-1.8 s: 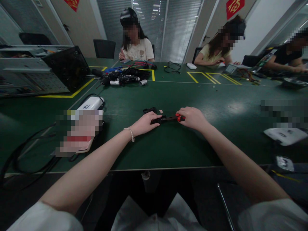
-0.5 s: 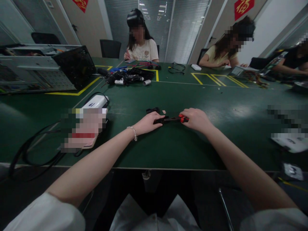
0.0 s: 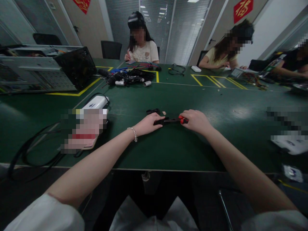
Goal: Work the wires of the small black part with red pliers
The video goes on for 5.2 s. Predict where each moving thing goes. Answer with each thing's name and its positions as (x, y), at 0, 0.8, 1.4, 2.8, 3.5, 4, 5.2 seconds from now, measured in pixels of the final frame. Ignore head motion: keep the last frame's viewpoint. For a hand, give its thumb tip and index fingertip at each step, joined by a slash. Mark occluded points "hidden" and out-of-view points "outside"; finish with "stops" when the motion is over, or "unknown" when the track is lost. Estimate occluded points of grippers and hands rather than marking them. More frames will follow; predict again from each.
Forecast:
red-handled pliers: (181, 121) (180, 121) (180, 121) (181, 121) (181, 120) (188, 116) (180, 121)
right hand: (182, 122)/(181, 119) (183, 122)/(180, 118) (182, 122)/(180, 119) (183, 122)/(181, 118) (183, 122)/(181, 118) (189, 118)/(188, 115) (181, 122)/(179, 118)

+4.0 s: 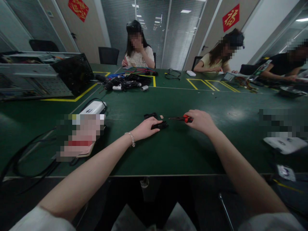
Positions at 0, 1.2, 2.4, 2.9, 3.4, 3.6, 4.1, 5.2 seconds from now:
red-handled pliers: (185, 119) (177, 124) stops
right hand: (186, 121)/(185, 118) (179, 125)/(176, 122) stops

